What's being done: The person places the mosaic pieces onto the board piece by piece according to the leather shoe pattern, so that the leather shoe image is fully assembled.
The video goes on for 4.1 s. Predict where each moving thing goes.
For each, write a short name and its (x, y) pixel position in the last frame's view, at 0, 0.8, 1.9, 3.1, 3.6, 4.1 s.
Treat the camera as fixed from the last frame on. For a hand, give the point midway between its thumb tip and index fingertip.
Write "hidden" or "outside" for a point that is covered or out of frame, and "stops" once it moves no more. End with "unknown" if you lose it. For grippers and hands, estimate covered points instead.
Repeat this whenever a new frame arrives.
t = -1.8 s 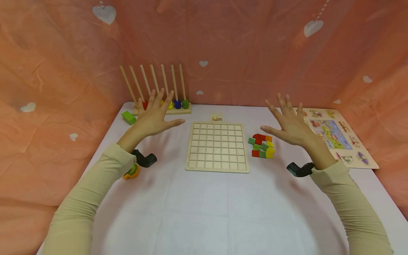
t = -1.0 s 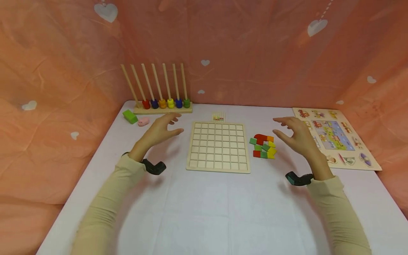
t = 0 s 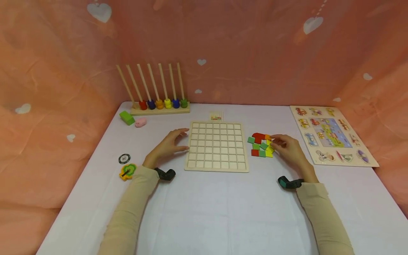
yellow angled mosaic tile: (268, 142) (268, 142) (268, 142) (214, 134) (201, 142) (200, 143)
right hand: (269, 141) (266, 142) (267, 143) (210, 135) (199, 141) (198, 143)

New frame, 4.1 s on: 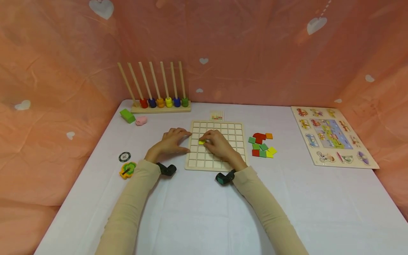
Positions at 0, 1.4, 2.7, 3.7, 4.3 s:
yellow angled mosaic tile: (270, 155) hidden (260, 147) (218, 141) (216, 143)
right hand: (199, 142) (254, 139) (256, 147) (215, 138) (214, 140)

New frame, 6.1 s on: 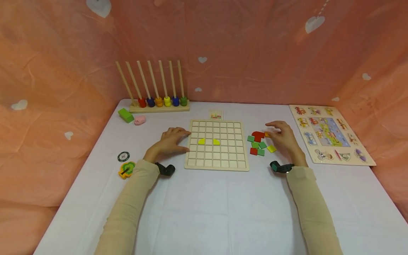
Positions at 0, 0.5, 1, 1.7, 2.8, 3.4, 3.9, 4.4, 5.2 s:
orange square mosaic tile: (268, 134) (268, 134) (268, 135) (236, 135) (201, 148) stops
right hand: (265, 129) (265, 134) (266, 135) (234, 137) (199, 151) (198, 150) (207, 144) (236, 137) (269, 144)

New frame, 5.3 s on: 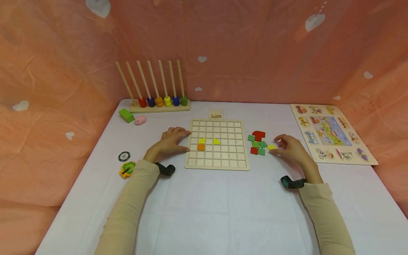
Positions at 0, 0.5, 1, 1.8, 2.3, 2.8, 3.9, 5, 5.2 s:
yellow square mosaic tile: (272, 147) (273, 147) (257, 141) (210, 145) stops
right hand: (270, 146) (271, 149) (255, 143) (209, 148) (207, 150) (206, 149) (253, 135) (259, 145) (260, 144)

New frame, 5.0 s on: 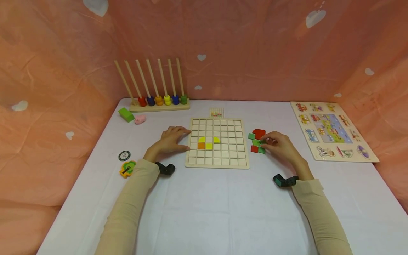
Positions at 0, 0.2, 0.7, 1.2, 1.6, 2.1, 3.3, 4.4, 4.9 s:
green square mosaic tile: (263, 142) (263, 142) (265, 142) (241, 137) (212, 145) (200, 153) stops
right hand: (259, 143) (260, 143) (262, 142) (239, 140) (211, 149) (199, 156) (235, 139) (251, 151) (250, 150)

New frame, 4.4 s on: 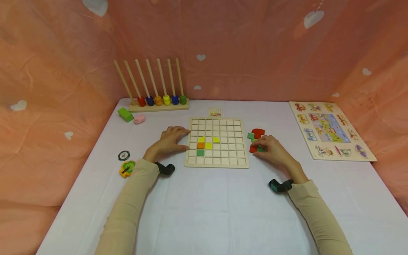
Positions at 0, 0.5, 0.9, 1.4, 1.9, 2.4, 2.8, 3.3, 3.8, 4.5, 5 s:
red square mosaic tile: (253, 149) (252, 148) (237, 143) (219, 146) (212, 149) (209, 152) stops
right hand: (250, 151) (250, 149) (234, 146) (217, 149) (209, 152) (207, 156) (205, 156) (206, 154) (240, 135) (256, 136) (257, 138)

